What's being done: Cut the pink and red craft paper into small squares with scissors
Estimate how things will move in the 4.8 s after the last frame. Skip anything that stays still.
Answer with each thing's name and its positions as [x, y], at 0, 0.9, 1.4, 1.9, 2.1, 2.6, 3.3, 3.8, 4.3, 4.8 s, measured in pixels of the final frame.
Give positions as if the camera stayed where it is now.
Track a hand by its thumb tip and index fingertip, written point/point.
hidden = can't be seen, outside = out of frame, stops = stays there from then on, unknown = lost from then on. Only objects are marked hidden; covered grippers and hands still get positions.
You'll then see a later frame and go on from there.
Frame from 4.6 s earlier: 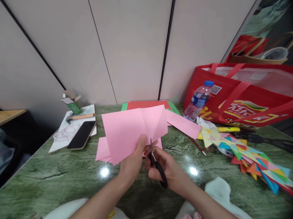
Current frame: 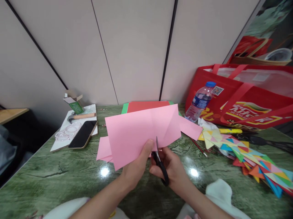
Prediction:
right hand: [147, 171]/[153, 154] [146, 170]/[151, 155] [146, 168]/[153, 157] [147, 167]/[152, 150] [148, 166]/[152, 149] [148, 164]/[153, 154] stops

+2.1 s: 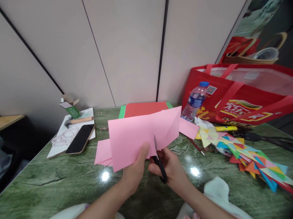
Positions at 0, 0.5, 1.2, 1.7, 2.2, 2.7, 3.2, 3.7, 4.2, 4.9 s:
black-handled scissors: [158, 160] [158, 160] [158, 160] [158, 160] [159, 159] [159, 159] [159, 158] [158, 155] [154, 165] [157, 155]
pink paper sheet: [136, 139] [136, 139] [135, 140] [135, 140] [136, 140] [136, 140] [135, 139] [130, 135] [133, 132] [117, 147]
creased pink paper piece: hidden hidden hidden hidden hidden hidden hidden [167, 129] [147, 146] [147, 146]
left hand: [144, 144]/[142, 139] [145, 146]/[145, 144] [146, 146]/[153, 153] [147, 146]/[154, 155] [148, 147]/[153, 155] [149, 147]/[156, 157] [147, 146]/[153, 153] [143, 140]/[151, 138] [143, 139]/[139, 130] unknown
right hand: [145, 168]/[149, 150] [145, 166]/[150, 155] [145, 165]/[150, 156] [145, 165]/[150, 157] [144, 164]/[152, 159] [145, 164]/[153, 159] [146, 162]/[153, 158] [146, 160]/[152, 157] [141, 169]/[146, 162] [146, 157]/[151, 150]

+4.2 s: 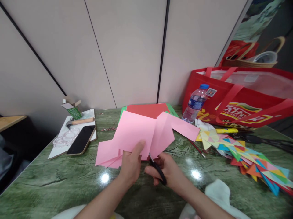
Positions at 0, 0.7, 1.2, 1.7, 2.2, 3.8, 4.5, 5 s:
black-handled scissors: [156, 167] [158, 156] [168, 149] [171, 147] [172, 148] hidden [181, 139] [186, 130]
pink paper sheet: [135, 134] [118, 149] [108, 157] [99, 158] stops
creased pink paper piece: [161, 136] [161, 136] [161, 136] [161, 136] [150, 146] [159, 165] [157, 133] [139, 128]
right hand: [142, 170]/[147, 163] [147, 158]/[152, 151] [159, 145]/[162, 141] [161, 144]/[167, 140] [163, 143]/[168, 139] [157, 149]/[151, 154] [169, 137]/[176, 133] [177, 128]/[184, 121]

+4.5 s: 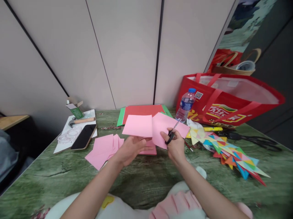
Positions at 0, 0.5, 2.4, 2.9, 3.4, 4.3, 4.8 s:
black-handled scissors: [171, 134] [174, 126] [147, 155] [149, 147] [147, 150] [146, 157] [154, 145]
creased pink paper piece: [149, 128] [135, 122] [120, 127] [135, 130] [136, 128] [138, 122] [139, 118]
left hand: [147, 139]/[149, 131] [138, 130]/[136, 130] [127, 131]/[123, 127] [140, 137]/[140, 134] [140, 137]/[138, 135] unknown
right hand: [161, 133]/[168, 130] [166, 124]/[172, 118] [136, 160]/[142, 154] [145, 149]/[144, 143] [144, 152]/[141, 145] [138, 165]/[139, 156] [145, 149]/[145, 145]

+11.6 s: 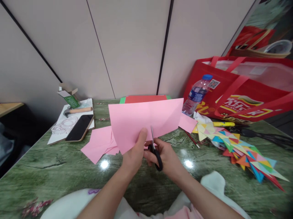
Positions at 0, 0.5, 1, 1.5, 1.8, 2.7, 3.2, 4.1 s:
black-handled scissors: [154, 150] [157, 150] [156, 150] [157, 150] [156, 148] [155, 148] [176, 134] [174, 138]
creased pink paper piece: [140, 123] [143, 124] [140, 125] [140, 125] [139, 126] [138, 124] [134, 117] [145, 134]
small pink paper square: hidden hidden hidden hidden hidden hidden [148, 137] [171, 118]
left hand: [146, 130]/[147, 133] [147, 130]/[147, 133] [148, 131]/[147, 133] [149, 130]/[147, 134] [149, 131]/[149, 139] [144, 129]/[143, 132] [135, 127]/[134, 125] [162, 148]/[164, 139]
right hand: [141, 154]/[145, 147] [141, 153]/[146, 144] [142, 152]/[147, 148] [141, 152]/[145, 146] [142, 152]/[145, 145] [141, 153]/[145, 147] [165, 129]/[168, 124] [165, 130]/[167, 125]

